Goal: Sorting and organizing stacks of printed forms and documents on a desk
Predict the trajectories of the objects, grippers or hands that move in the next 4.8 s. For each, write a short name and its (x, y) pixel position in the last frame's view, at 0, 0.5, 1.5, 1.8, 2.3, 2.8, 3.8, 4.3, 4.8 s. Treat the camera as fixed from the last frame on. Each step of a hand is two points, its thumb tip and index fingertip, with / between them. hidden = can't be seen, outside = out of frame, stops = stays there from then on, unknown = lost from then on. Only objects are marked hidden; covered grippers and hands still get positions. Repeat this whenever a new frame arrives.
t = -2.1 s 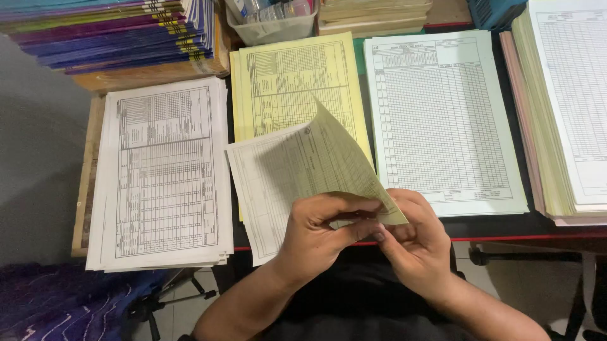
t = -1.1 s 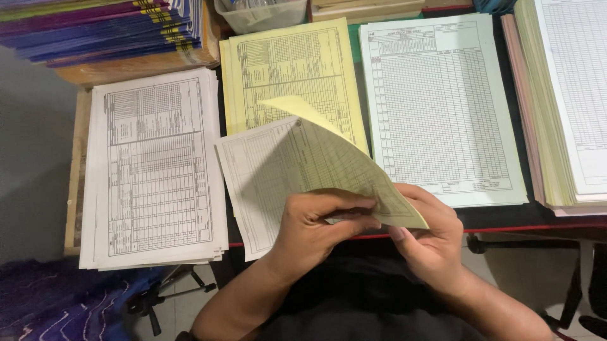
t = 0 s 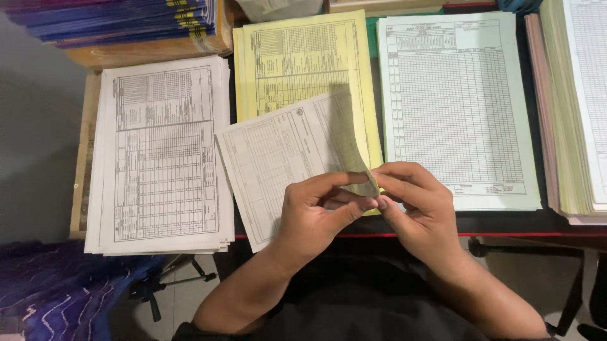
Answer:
white printed form: (303, 154) (301, 154) (303, 153) (302, 154) (301, 156) (292, 158) (116, 228) outside (120, 145)
yellow printed form: (360, 142) (355, 144) (376, 143) (378, 144) (383, 169) (398, 115) (322, 117) (306, 115) (306, 115)
left hand: (377, 205)/(373, 176) (377, 202)/(364, 180) (376, 205)/(368, 185) (376, 206)/(369, 186) (371, 198)/(364, 190) (255, 216)/(262, 186) outside outside (198, 119)/(201, 106)
right hand: (380, 195)/(372, 177) (376, 197)/(367, 182) (379, 199)/(379, 188) (379, 198)/(379, 190) (388, 191)/(389, 193) (457, 147)/(485, 109) (334, 54)/(342, 47) (291, 102)/(296, 52) (313, 198)/(304, 157)

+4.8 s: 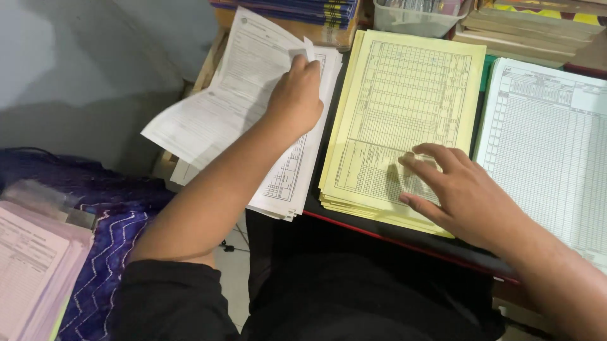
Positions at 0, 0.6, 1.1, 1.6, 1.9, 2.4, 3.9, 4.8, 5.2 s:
white printed form: (232, 99) (266, 96) (269, 116) stops
left hand: (306, 97)/(313, 86) (312, 147)/(305, 104) (260, 150)/(244, 121) (410, 201)/(415, 186) (410, 195)/(414, 189) (411, 199)/(413, 192) (405, 200)/(408, 192) (405, 200)/(407, 196) (405, 215)/(409, 200)
right hand: (401, 199)/(400, 160) (396, 222)/(401, 181) (396, 218)/(402, 183) (450, 228)/(451, 219) outside outside outside outside outside

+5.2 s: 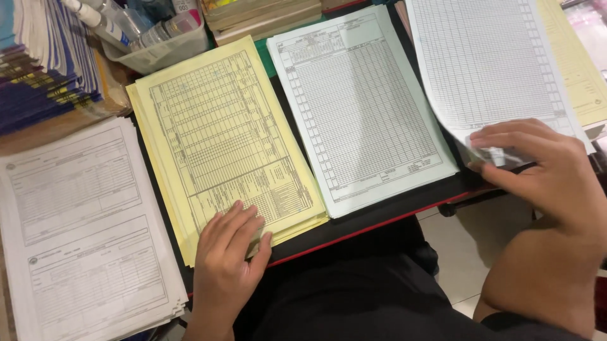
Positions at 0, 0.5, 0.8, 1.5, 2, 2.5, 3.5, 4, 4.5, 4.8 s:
pale blue time sheet: (488, 57) (505, 66) (508, 59) (506, 55) (507, 54) (506, 52) (508, 54) (505, 54) stops
left hand: (269, 235)/(263, 221) (391, 241)/(379, 239) (446, 157)/(452, 143) (449, 150)/(451, 148) (452, 151)/(451, 150) (466, 143)/(479, 139) (461, 143)/(483, 125) (461, 145)/(482, 128) (469, 142)/(479, 143) (467, 145)/(477, 145)
right hand: (477, 166)/(474, 144) (481, 163)/(477, 153) (482, 163)/(478, 153) (486, 162)/(479, 154) (485, 160)/(482, 152) (495, 140)/(494, 137) (474, 143)/(487, 136) (472, 146)/(483, 142) (475, 148)/(480, 149) (474, 151)/(480, 152)

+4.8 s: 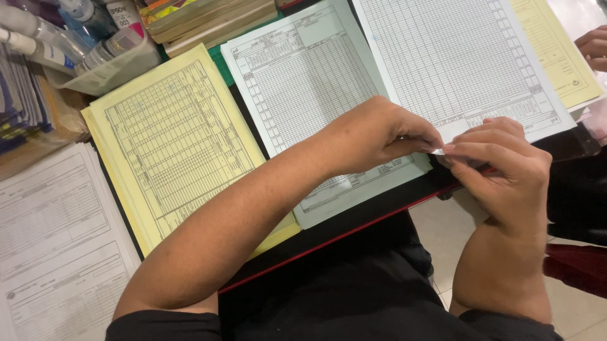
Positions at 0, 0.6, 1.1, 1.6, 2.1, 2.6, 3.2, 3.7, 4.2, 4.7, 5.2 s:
pale blue time sheet: (453, 52) (452, 53) (453, 54) (450, 55) (441, 50) (370, 105) (217, 210) (197, 231) (197, 234) (213, 227) (217, 207)
white time sheet: hidden hidden hidden hidden hidden hidden (220, 147) (203, 170) (198, 169) (193, 172) (191, 159)
left hand: (430, 151)/(442, 150) (430, 153)/(445, 150) (433, 151)/(447, 151) (429, 170)/(445, 151) (404, 125)/(418, 108) (344, 222)/(358, 209) (273, 239)/(260, 223) (251, 251)/(246, 238) (253, 254)/(247, 244) (261, 291)/(215, 245) (268, 289)/(198, 236)
right hand: (443, 153)/(449, 154) (443, 153)/(449, 154) (440, 154)/(451, 156) (442, 154)/(449, 154) (499, 184)/(488, 200) (396, 195)/(424, 153) (283, 250)/(271, 231) (253, 274)/(249, 252) (245, 279)/(250, 252) (262, 278)/(250, 247) (278, 262)/(274, 233)

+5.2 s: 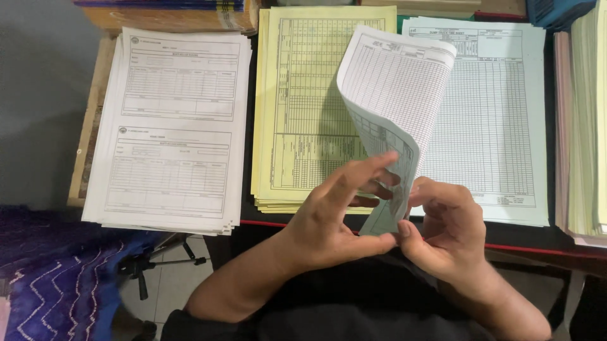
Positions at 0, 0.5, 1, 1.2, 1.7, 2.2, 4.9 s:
pale blue time sheet: (389, 147) (369, 142) (363, 139) (362, 139) (361, 138) (363, 139) hidden
white time sheet: (398, 95) (384, 101) (384, 100) (384, 100) (384, 100) (387, 103) hidden
left hand: (396, 239)/(390, 159) (390, 240)/(387, 141) (390, 236)/(392, 143) (389, 234)/(393, 144) (386, 237)/(389, 153) (392, 243)/(388, 159) unknown
right hand: (401, 223)/(417, 196) (393, 224)/(402, 202) (389, 225)/(397, 204) (388, 225)/(394, 203) (387, 225)/(392, 204) (391, 220)/(412, 178) unknown

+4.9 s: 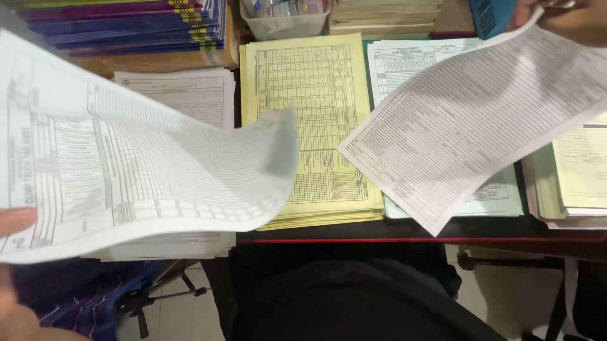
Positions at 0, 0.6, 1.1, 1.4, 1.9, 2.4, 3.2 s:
pale blue time sheet: hidden hidden (129, 183) (127, 182) (133, 182) (139, 187) (218, 125)
white time sheet: hidden hidden (478, 118) (453, 129) (450, 121) (442, 109) (312, 201)

